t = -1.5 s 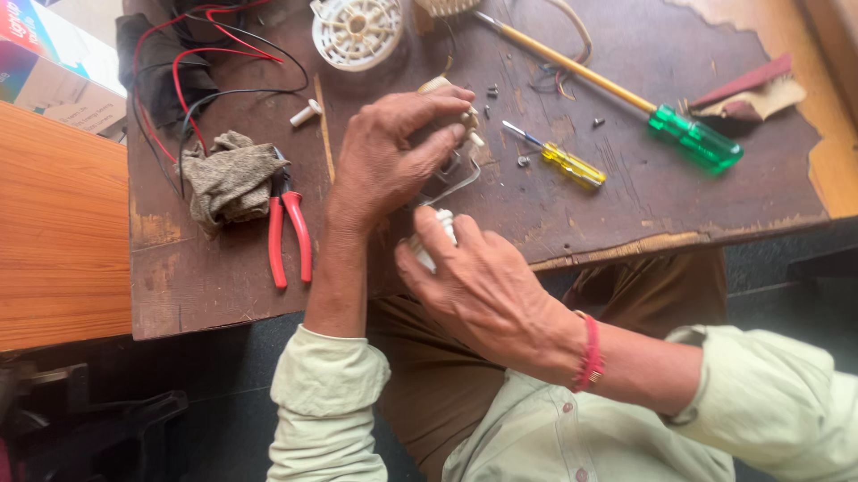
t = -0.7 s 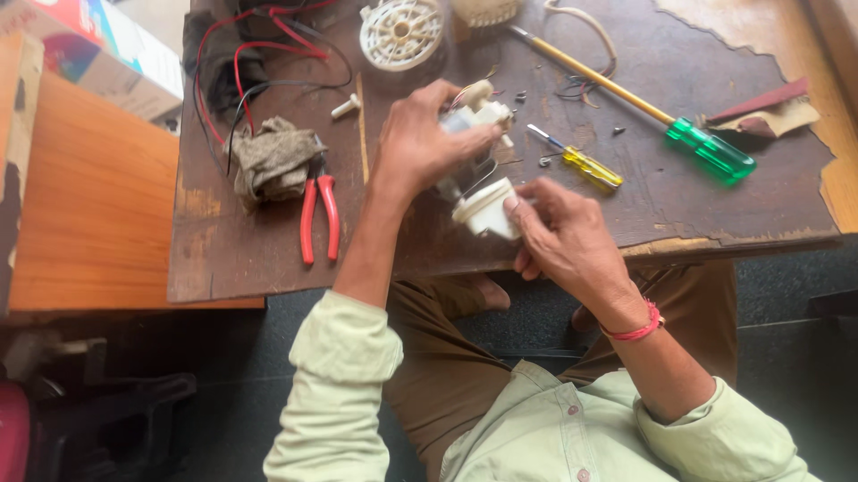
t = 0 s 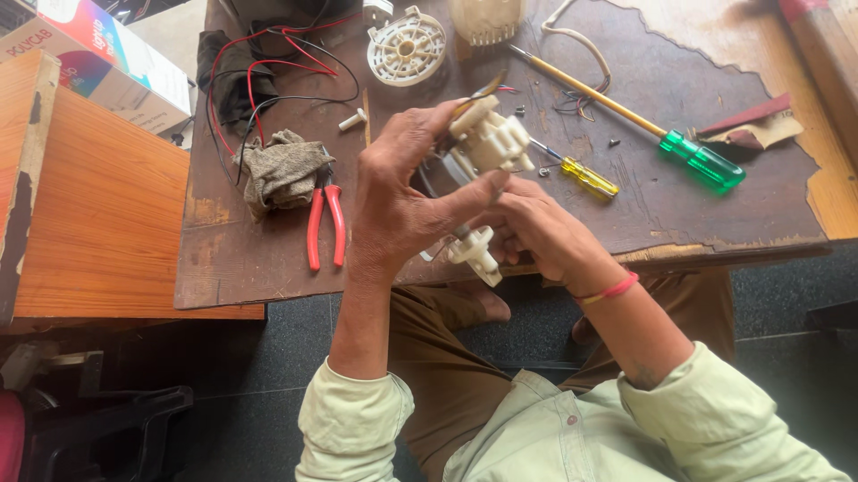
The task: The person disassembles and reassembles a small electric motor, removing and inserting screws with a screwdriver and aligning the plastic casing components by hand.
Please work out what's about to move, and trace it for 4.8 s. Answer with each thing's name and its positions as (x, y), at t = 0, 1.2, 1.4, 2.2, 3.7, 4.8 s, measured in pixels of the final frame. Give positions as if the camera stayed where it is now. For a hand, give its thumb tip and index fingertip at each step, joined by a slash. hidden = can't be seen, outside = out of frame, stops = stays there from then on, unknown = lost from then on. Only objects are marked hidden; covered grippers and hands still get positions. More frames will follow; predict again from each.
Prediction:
small electric motor with white plastic gearbox and bracket: (466, 171) (442, 172) (447, 173) (427, 118) (469, 165) (484, 166)
left hand: (498, 175)/(467, 96) (468, 168)/(434, 103) (465, 168)/(428, 97) (452, 96)/(408, 56) (494, 156)/(468, 103) (502, 147)/(503, 110)
right hand: (488, 194)/(475, 198) (495, 195)/(498, 157) (500, 192)/(486, 167) (465, 257)/(459, 231) (514, 168)/(516, 150) (515, 157)/(519, 140)

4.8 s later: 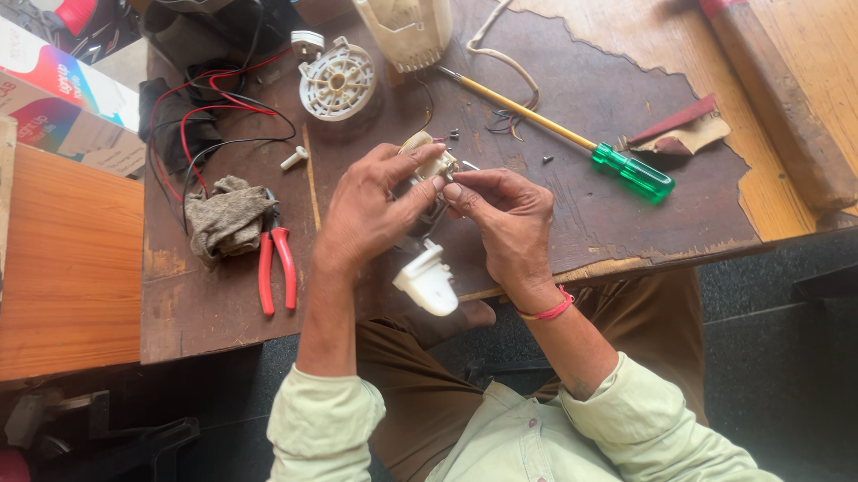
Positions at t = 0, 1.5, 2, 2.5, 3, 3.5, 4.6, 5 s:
small electric motor with white plastic gearbox and bracket: (424, 201) (427, 177) (422, 179) (419, 180) (416, 179) (413, 183) stops
small wide-head metal screw: (471, 204) (471, 204) (471, 204) (471, 204) (471, 204) (471, 204) (444, 172) (434, 161)
left hand: (439, 183)/(437, 145) (450, 209)/(453, 137) (447, 215)/(453, 141) (445, 211)/(450, 147) (441, 207)/(451, 151) (428, 211)/(434, 157) (427, 199)/(420, 149) (435, 201)/(432, 144)
right hand: (452, 191)/(455, 173) (463, 166)/(464, 163) (452, 172)/(454, 166) (449, 179)/(453, 178) (450, 178)/(455, 177) (565, 141)/(568, 138) (483, 195)/(471, 191) (457, 155)/(453, 150)

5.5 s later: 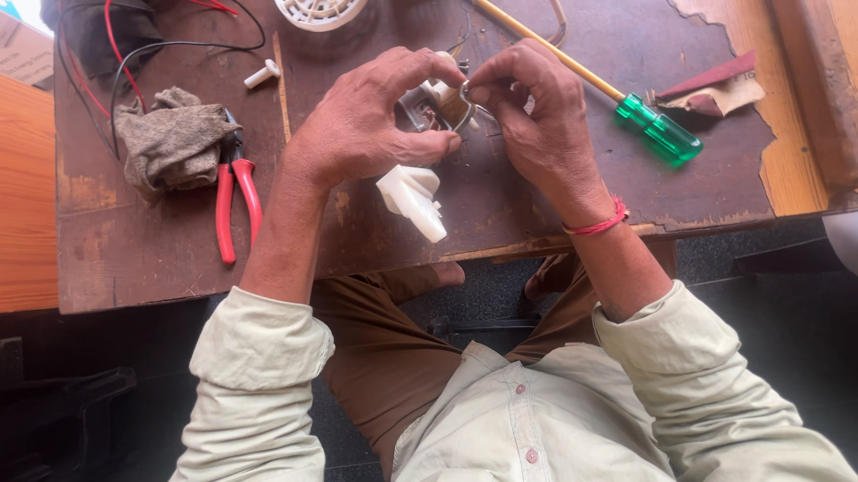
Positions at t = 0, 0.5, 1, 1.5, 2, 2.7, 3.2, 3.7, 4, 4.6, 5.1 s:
small electric motor with white plastic gearbox and bracket: (426, 118) (423, 115) (423, 114) (418, 109) (407, 107) (411, 106) (410, 114) (410, 112) (410, 111) (422, 118) (437, 125)
long screwdriver with green handle and yellow shaft: (601, 86) (601, 86) (601, 86) (591, 70) (596, 75) (616, 225) (608, 219) (609, 219) (609, 217) (667, 184) (692, 168)
left hand: (451, 144)/(453, 78) (449, 143)/(454, 79) (447, 143)/(450, 74) (444, 141)/(440, 72) (433, 139)/(433, 73) (434, 138)/(435, 73) (433, 145)/(433, 76) (433, 143)/(434, 76) (433, 143)/(434, 75) (443, 144)/(444, 81) (455, 147)/(447, 82)
right hand: (472, 87)/(476, 85) (465, 85)/(477, 74) (469, 88)/(469, 80) (613, 85)/(618, 74) (646, 96)/(627, 78) (659, 296)/(677, 267) (651, 284)/(668, 252) (652, 286)/(670, 254) (654, 280)/(670, 250) (763, 241)/(756, 206) (790, 206)/(807, 190)

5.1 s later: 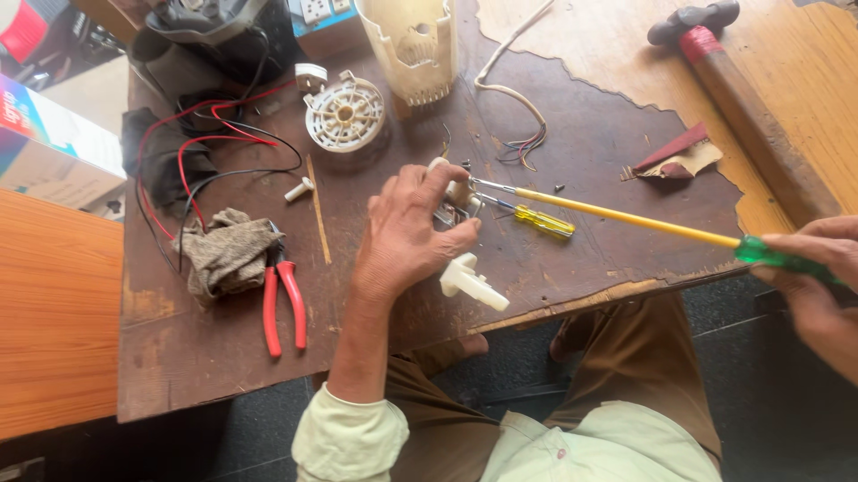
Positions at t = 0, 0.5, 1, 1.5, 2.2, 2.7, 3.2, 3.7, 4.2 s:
long screwdriver with green handle and yellow shaft: (670, 229) (658, 219) (685, 207) (672, 213) (683, 189) (669, 203) (685, 206) (673, 210) (676, 212)
right hand: (758, 257)/(768, 243) (741, 263)/(768, 238) (785, 226)/(782, 207) (757, 250)/(765, 212) (770, 212)/(759, 177) (747, 224)/(732, 194) (729, 225)/(731, 198) (742, 231)/(743, 216) (738, 236)/(738, 215)

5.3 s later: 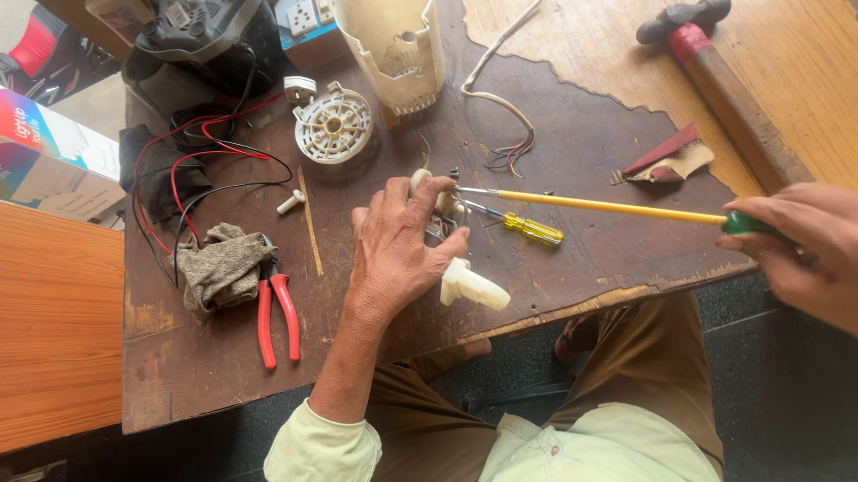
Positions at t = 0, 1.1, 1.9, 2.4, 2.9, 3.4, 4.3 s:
small electric motor with white plastic gearbox and bracket: (441, 228) (433, 223) (439, 223) (391, 268) (360, 313) (372, 314) (348, 327)
long screwdriver with green handle and yellow shaft: (657, 213) (653, 213) (577, 123) (591, 142) stops
left hand: (462, 241)/(448, 184) (458, 235)/(438, 178) (471, 238)/(419, 166) (433, 266)/(300, 265) (313, 343)/(216, 294) (309, 307)/(258, 270) (266, 331)/(220, 301)
right hand: (726, 237)/(728, 207) (716, 246)/(723, 221) (602, 173)/(601, 145) (513, 304)/(478, 280) (466, 363)/(451, 310) (471, 356)/(455, 304) (487, 387)/(464, 354)

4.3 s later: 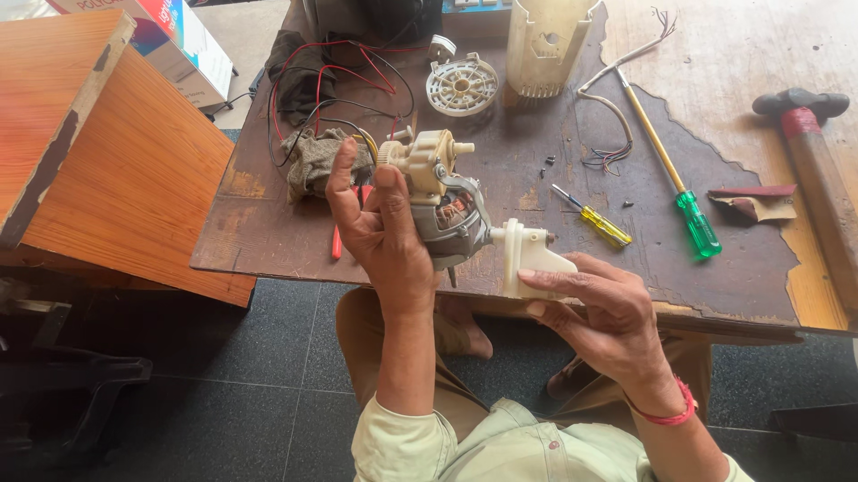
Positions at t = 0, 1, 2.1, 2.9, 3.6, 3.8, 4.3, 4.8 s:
small electric motor with white plastic gearbox and bracket: (442, 209) (446, 211) (421, 228) (434, 228) (440, 188) (484, 197) (433, 197) (468, 194)
left hand: (386, 176)/(348, 144) (399, 178)/(360, 151) (351, 224)/(327, 186) (392, 192)/(364, 167) (390, 164)/(386, 156) (427, 155)/(419, 147) (385, 154)/(369, 138) (482, 138)/(456, 118)
right hand: (531, 315)/(527, 275) (540, 285)/(556, 222) (513, 291)/(511, 249) (514, 318)/(519, 263) (613, 391)/(617, 365) (600, 391)/(606, 372) (657, 275)/(668, 274) (672, 203)/(700, 190)

